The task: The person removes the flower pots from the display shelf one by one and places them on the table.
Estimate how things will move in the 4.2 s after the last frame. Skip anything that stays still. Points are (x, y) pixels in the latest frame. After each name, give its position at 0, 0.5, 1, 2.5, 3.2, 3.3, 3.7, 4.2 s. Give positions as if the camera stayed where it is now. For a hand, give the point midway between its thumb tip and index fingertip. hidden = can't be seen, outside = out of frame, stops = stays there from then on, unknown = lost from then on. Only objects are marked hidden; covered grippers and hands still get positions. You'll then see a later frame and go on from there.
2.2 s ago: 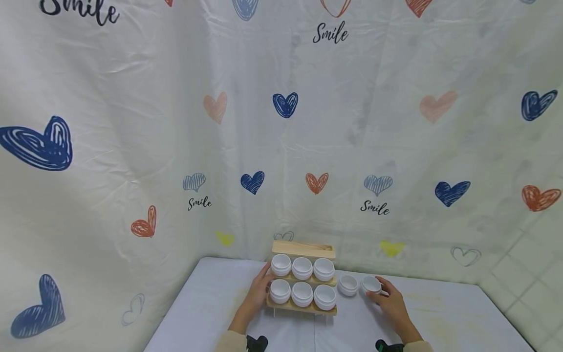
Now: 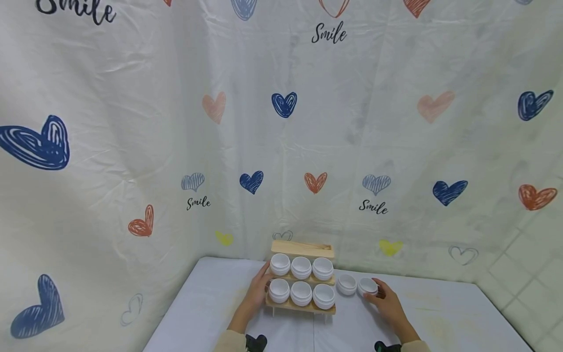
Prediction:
right hand: (376, 287) (376, 287) (376, 287) (385, 292) (360, 282) (356, 280) (343, 272) (337, 267)

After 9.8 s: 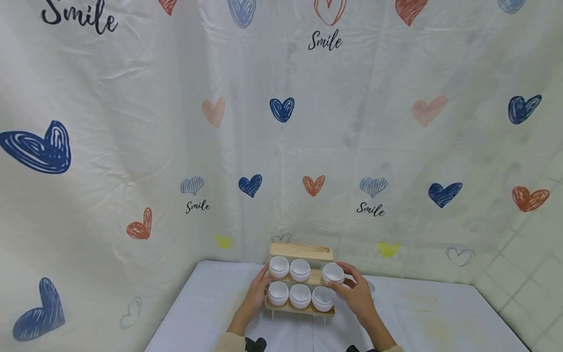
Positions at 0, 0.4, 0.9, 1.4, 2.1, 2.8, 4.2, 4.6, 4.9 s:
small white flower pot: (333, 274) (336, 276) (338, 278) (342, 283) (347, 291) (350, 297) (350, 303) stops
right hand: (341, 273) (344, 276) (346, 278) (349, 282) (355, 290) (358, 297) (357, 304) stops

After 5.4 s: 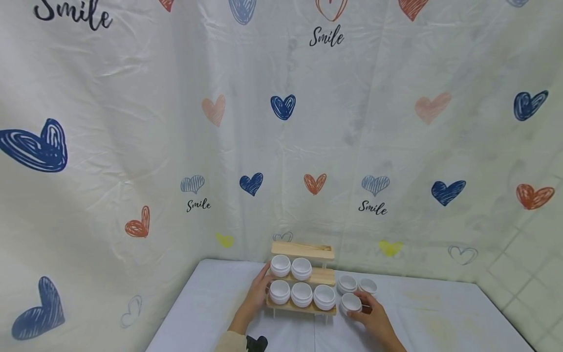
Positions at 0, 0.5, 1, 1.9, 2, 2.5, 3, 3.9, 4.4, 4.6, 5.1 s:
right hand: (358, 304) (358, 303) (357, 303) (358, 302) (358, 302) (358, 302) (358, 302) (360, 302) (368, 304) (366, 299) (358, 292)

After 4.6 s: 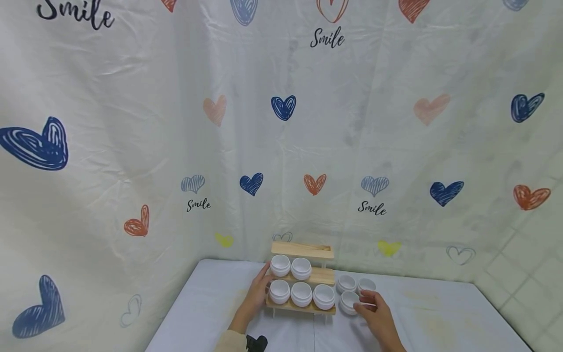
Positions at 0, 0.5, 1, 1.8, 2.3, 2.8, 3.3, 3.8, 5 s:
right hand: (365, 299) (357, 292) (347, 283) (325, 266) (318, 265) (314, 265) stops

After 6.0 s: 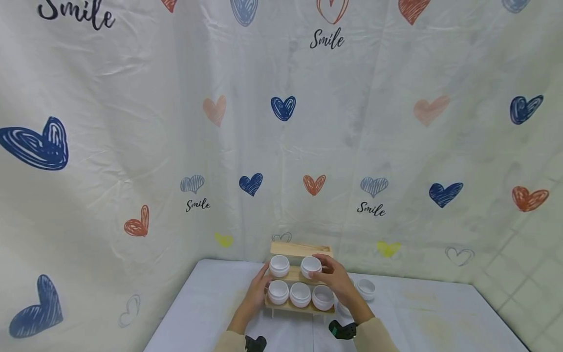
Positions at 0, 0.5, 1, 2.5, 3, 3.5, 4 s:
small white flower pot: (311, 268) (313, 267) (314, 268) (323, 271) (325, 273) (330, 277) (337, 280)
right hand: (317, 265) (320, 265) (322, 265) (329, 271) (333, 273) (338, 275) (344, 279)

